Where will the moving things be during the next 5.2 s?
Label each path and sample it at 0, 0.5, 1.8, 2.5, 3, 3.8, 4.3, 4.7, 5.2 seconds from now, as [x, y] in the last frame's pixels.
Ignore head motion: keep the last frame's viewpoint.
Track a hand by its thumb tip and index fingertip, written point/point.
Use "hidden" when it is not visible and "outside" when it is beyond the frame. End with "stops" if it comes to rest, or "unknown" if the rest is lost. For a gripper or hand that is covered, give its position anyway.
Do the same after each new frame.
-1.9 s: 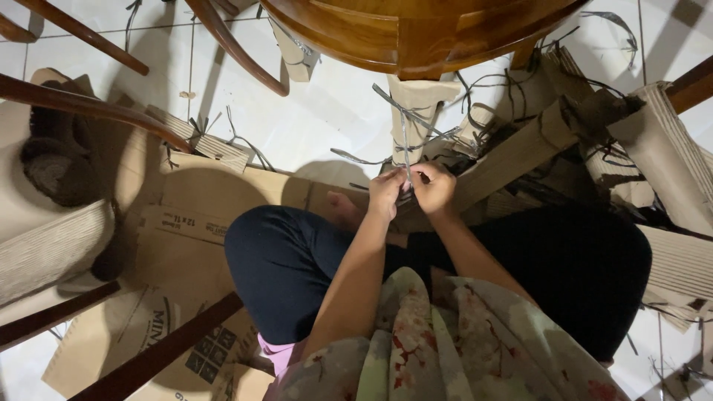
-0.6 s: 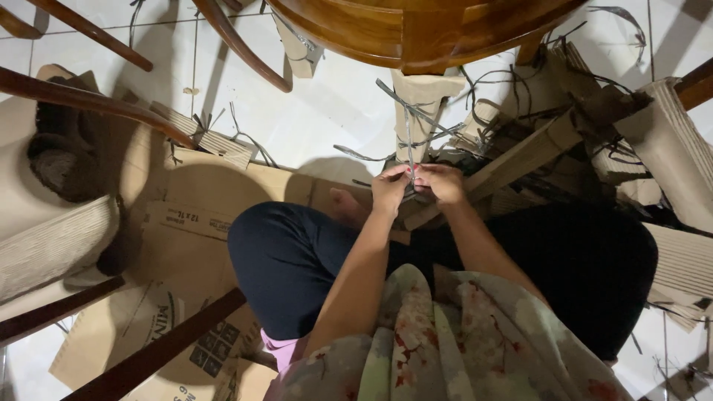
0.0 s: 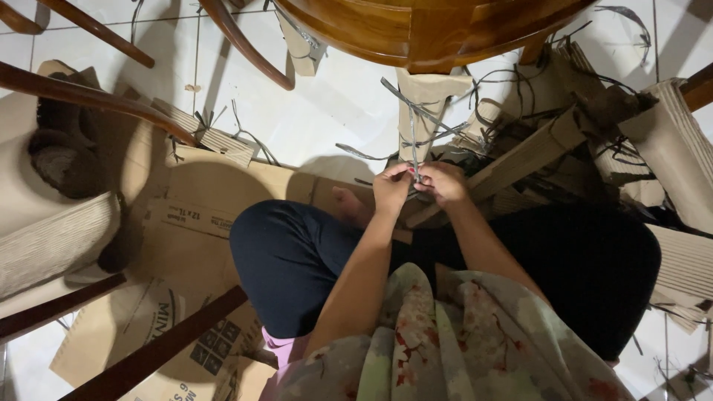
round wooden table: [429, 25] [429, 25] [429, 25] [429, 25] outside outside outside outside outside
tied cardboard leg sleeve: [420, 115] [420, 115] [420, 115] [420, 115] [430, 123] [364, 103] [341, 117] [317, 136] [307, 134]
left hand: [413, 171]/[411, 166] [409, 172]/[412, 166] [408, 170]/[414, 175] [401, 159]/[392, 151] [430, 148]/[407, 109] [378, 140]/[361, 110] [365, 137]/[347, 114] [351, 148]/[338, 133] [348, 146]/[331, 144]
right hand: [417, 169]/[419, 167] [414, 171]/[417, 169] [416, 172]/[424, 168] [432, 157]/[444, 147] [423, 149]/[428, 143] [369, 150]/[373, 150] [448, 98]/[453, 99] [489, 17]/outside [496, 72]/[538, 44]

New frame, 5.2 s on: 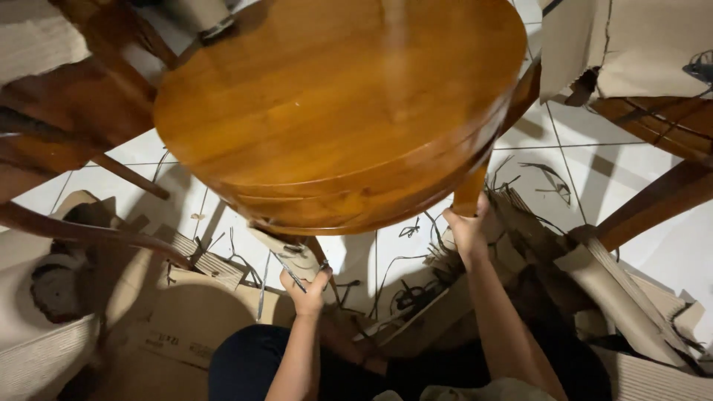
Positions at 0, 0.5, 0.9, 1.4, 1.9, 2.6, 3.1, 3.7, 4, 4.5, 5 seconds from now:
round wooden table: [340, 100] [397, 109] [387, 97] [377, 175] [365, 174] [341, 170] [346, 179] [340, 190] stops
brown cardboard wrapping sheet: [448, 303] [448, 303] [448, 303] [448, 303] [448, 303] [448, 303] [448, 303] [448, 303] [455, 332] [489, 357] outside
tied cardboard leg sleeve: [296, 258] [304, 246] [287, 221] [277, 223] [263, 209] [259, 194] [256, 195] [277, 214] stops
left hand: [331, 270]/[316, 268] [337, 257]/[321, 257] [314, 221]/[290, 210] [301, 224]/[271, 214] [291, 201]/[263, 193] [284, 195]/[274, 184] [298, 203]/[255, 192] [401, 295]/[394, 286] [423, 322]/[421, 305] [411, 318]/[426, 311] [416, 304]/[386, 255]
right hand: [447, 215]/[476, 196] [461, 240]/[481, 222] [444, 243]/[465, 247] [427, 256]/[452, 239] [410, 263]/[434, 247] [406, 252]/[425, 243] [403, 260]/[417, 229] [458, 300]/[442, 287] [469, 280]/[467, 269] [500, 252]/[545, 267] [466, 284]/[488, 264]

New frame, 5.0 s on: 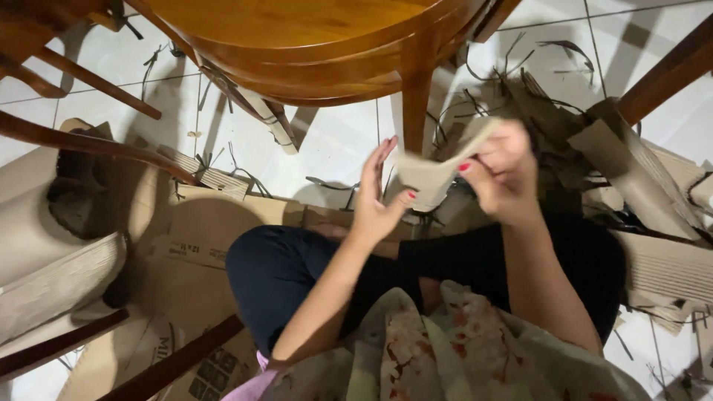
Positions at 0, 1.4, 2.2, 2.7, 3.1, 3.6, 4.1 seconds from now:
brown cardboard wrapping sheet: [440, 169] [352, 147] [368, 150] [409, 164] [408, 131] stops
gray raffia string: hidden [419, 211] [420, 188] [442, 176] [434, 158] [437, 143] [422, 133]
left hand: [419, 190]/[384, 141] [337, 163]/[335, 160] [348, 164]/[349, 163] [385, 167]/[387, 170] [390, 144]/[390, 146] [381, 145]/[374, 131] [362, 140]/[363, 131]
right hand: [471, 162]/[497, 136] [427, 197]/[433, 206] [423, 194]/[423, 193] [435, 186]/[446, 153] [433, 170]/[444, 150] [493, 141]/[488, 143] [509, 112]/[502, 113]

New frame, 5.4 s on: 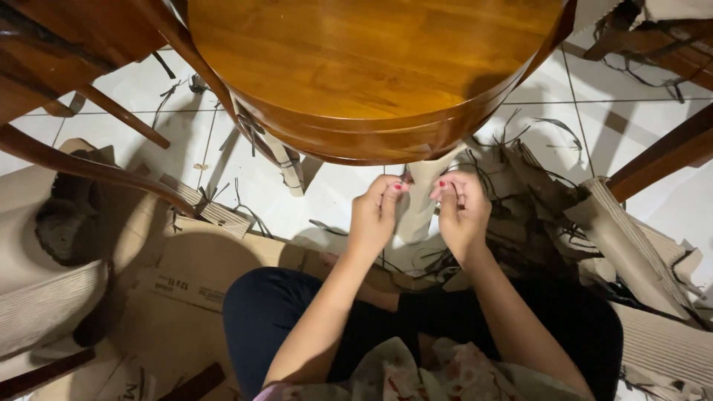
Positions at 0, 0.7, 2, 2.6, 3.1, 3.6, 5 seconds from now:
gray raffia string: [421, 185] [435, 194] [434, 180] [429, 181] [432, 184] [421, 174] [431, 175]
left hand: [396, 183]/[405, 186] [419, 186]/[435, 195] [429, 178]/[425, 176] [417, 176]/[417, 172] [427, 190]/[425, 184] [402, 170]/[400, 176] [420, 175]/[415, 177]

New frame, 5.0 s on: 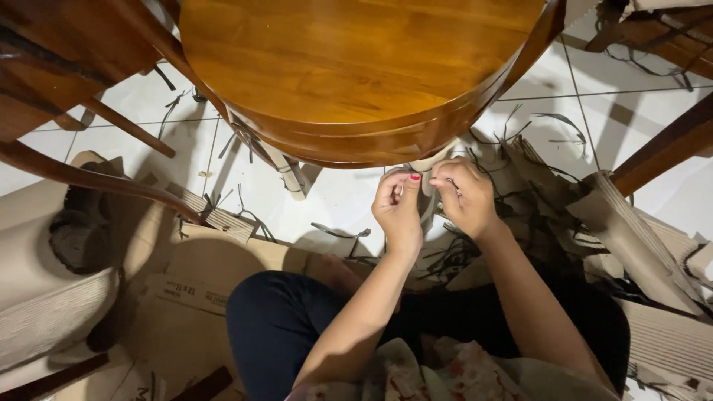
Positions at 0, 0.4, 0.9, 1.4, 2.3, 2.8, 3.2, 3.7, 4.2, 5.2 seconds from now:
left hand: [415, 174]/[410, 177] [423, 174]/[418, 179] [426, 179]/[421, 173] [418, 181]/[427, 181] [407, 182]/[417, 179] [420, 197]/[427, 200] [424, 188]/[419, 178] [416, 185]/[416, 181] [394, 175]/[393, 175] [410, 267]/[415, 260]
right hand: [433, 174]/[435, 184] [432, 173]/[435, 181] [429, 190]/[439, 194] [415, 183]/[421, 179] [429, 187]/[421, 184] [420, 179]/[417, 181] [429, 177]/[422, 181] [423, 186]/[423, 179] [454, 172]/[446, 172] [436, 255]/[434, 256]

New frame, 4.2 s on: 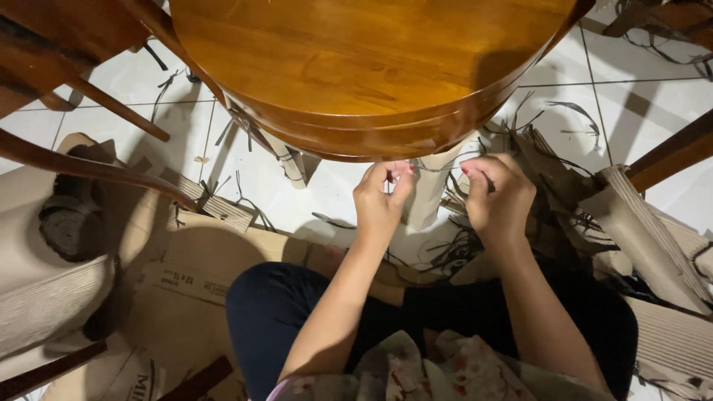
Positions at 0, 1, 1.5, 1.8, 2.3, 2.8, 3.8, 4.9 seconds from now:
gray raffia string: hidden [428, 254] [434, 249] [432, 238] [430, 217] [450, 233] [472, 164] [417, 224]
left hand: [407, 169]/[405, 169] [415, 261]/[421, 253] [441, 262]/[438, 245] [426, 242]/[428, 238] [385, 215]/[382, 209] [427, 239]/[434, 233] [403, 217]/[390, 192] [425, 226]/[431, 217]
right hand: [470, 166]/[462, 167] [441, 248]/[439, 248] [435, 246]/[434, 244] [439, 242]/[436, 237] [475, 223]/[474, 221] [463, 236]/[463, 228] [481, 171]/[480, 169] [430, 241]/[425, 240]

